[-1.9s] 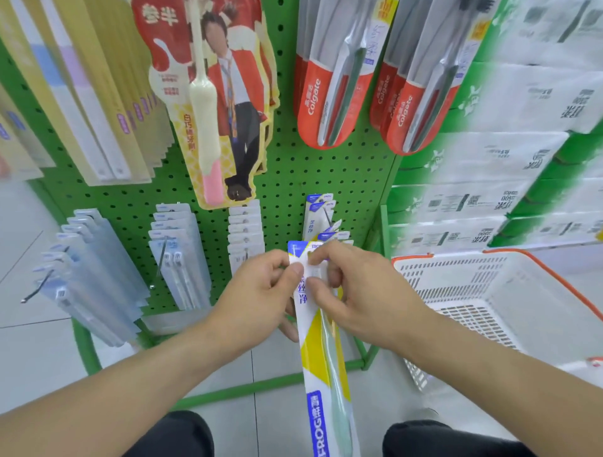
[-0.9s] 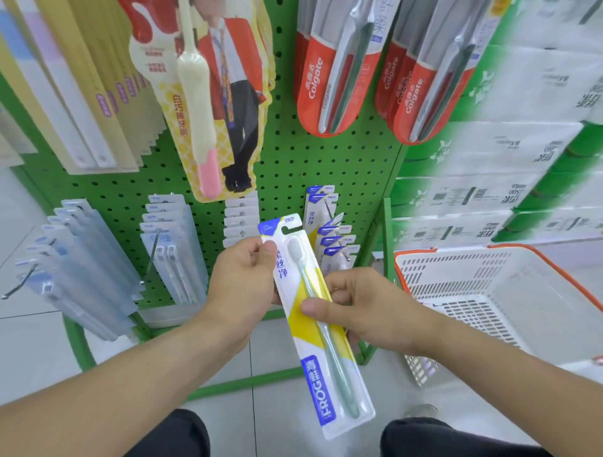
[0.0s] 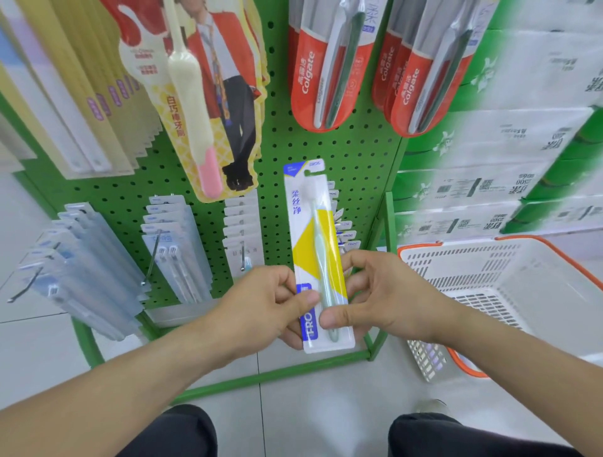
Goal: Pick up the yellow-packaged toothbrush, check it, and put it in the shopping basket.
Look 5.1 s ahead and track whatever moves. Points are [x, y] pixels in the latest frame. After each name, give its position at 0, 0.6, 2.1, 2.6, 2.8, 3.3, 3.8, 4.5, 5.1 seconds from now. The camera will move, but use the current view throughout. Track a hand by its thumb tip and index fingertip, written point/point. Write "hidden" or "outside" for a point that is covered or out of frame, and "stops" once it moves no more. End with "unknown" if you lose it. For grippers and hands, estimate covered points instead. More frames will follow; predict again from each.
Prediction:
yellow-and-white FROG toothbrush pack: [318, 256] [304, 265] [304, 324] [305, 297] [310, 296] [321, 275] [338, 279] [331, 282] [322, 287]
yellow-and-white FROG toothbrush pack: [301, 228] [301, 228] [301, 228] [301, 228] [301, 228] [301, 228] [301, 228] [300, 204] [283, 227]
left hand: [316, 293]/[304, 304] [303, 300]/[295, 296] [301, 372]/[307, 351] [334, 328]/[325, 244] [310, 299]/[328, 285] [335, 271]/[329, 251] [349, 255]/[326, 238] [334, 242]/[334, 210] [293, 232]/[291, 211]
right hand: [322, 323]/[323, 282] [320, 329]/[333, 313] [327, 256]/[355, 237] [325, 254]/[329, 246] [320, 271]/[320, 270] [346, 240]/[344, 235] [352, 247]/[348, 247] [327, 192]/[324, 187] [310, 197]/[308, 194]

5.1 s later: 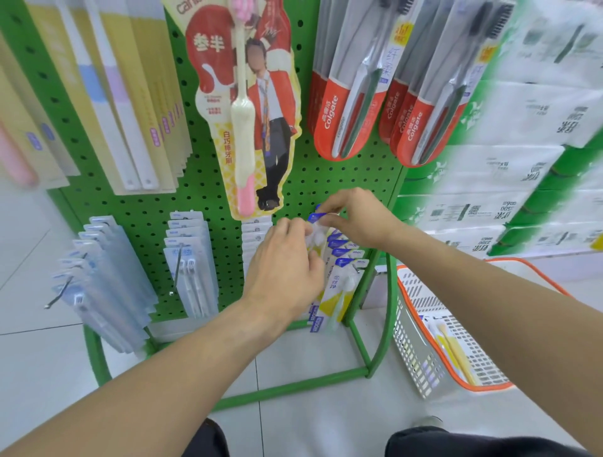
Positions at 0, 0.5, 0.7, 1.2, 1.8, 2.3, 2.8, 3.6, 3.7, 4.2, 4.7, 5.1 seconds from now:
yellow-and-white FROG toothbrush pack: [317, 243] [338, 282] [358, 314] [377, 337] [353, 325] [334, 298] [342, 303] [340, 249] [346, 259] [360, 293] [355, 305] [342, 281]
left hand: [311, 249]/[308, 229] [321, 243]/[319, 211] [345, 248]/[340, 228] [323, 242]/[321, 250] [317, 250]/[324, 251] [300, 242]/[310, 244] [312, 234]/[313, 241] [325, 261]/[337, 252] [324, 268]/[344, 262] [332, 292]/[359, 292] [326, 300]/[342, 292] [301, 300]/[327, 282]
right hand: [322, 217]/[320, 214] [349, 229]/[357, 228] [349, 240]/[362, 226] [345, 255]/[342, 254] [330, 265]/[335, 247] [331, 343]/[327, 331] [347, 368]/[337, 345] [328, 332]/[340, 278] [328, 335]/[347, 282] [347, 275]/[390, 194] [383, 241]/[390, 228] [368, 242]/[362, 253]

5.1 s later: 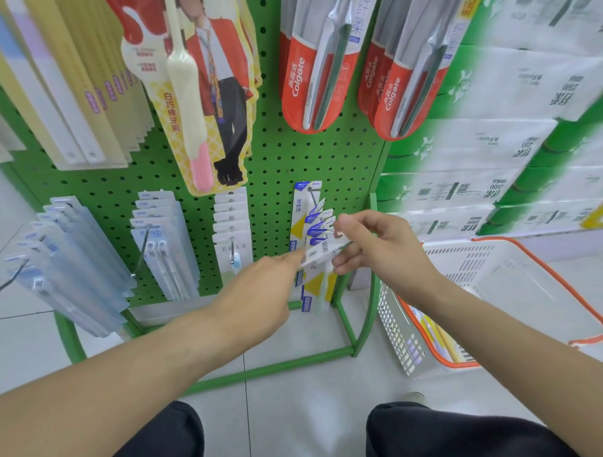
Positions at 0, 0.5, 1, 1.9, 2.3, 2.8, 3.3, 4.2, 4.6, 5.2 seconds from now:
yellow-and-white FROG toothbrush pack: [309, 260] [295, 267] [321, 275] [319, 274] [315, 275] [314, 254] [314, 254] hidden hidden hidden
yellow-and-white FROG toothbrush pack: [301, 219] [301, 219] [301, 219] [288, 196] [262, 199] [278, 184] [289, 223] [307, 338] [341, 337] [366, 273]
left hand: [272, 280]/[300, 262] [274, 273]/[280, 278] [325, 245]/[314, 221] [323, 225]/[319, 218] [321, 222]/[318, 217] [319, 211]/[306, 208] [321, 200]/[328, 175] [289, 264]/[312, 260] [300, 242]/[318, 248] [276, 203]/[282, 192]
right hand: [340, 219]/[336, 232] [337, 233]/[332, 231] [340, 240]/[343, 241] [313, 183]/[301, 188] [296, 168]/[288, 164] [342, 168]/[337, 166] [388, 171]/[375, 173] [299, 260]/[305, 254] [302, 262]/[310, 250] [315, 289]/[334, 294]

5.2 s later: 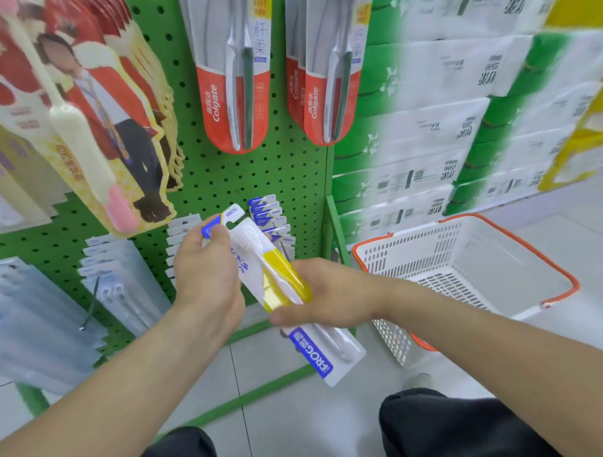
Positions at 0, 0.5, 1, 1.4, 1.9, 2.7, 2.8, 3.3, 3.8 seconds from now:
yellow-and-white FROG toothbrush pack: [281, 290] [266, 269] [271, 256] [262, 220] [284, 246] [302, 277] [294, 271] [263, 281] [250, 294]
left hand: [219, 227]/[224, 215] [240, 244]/[248, 242] [264, 249]/[241, 229] [268, 251]/[276, 235] [261, 273]/[285, 256] [273, 291]/[287, 266] [292, 299]/[283, 253] [245, 297]/[246, 306] [228, 310]/[234, 311]
right hand: [269, 307]/[292, 306] [294, 329]/[280, 308] [275, 310]/[269, 298] [245, 312]/[249, 243] [266, 304]/[288, 246] [341, 206]/[338, 231] [337, 208]/[333, 232] [300, 245]/[304, 237] [295, 249]/[291, 242]

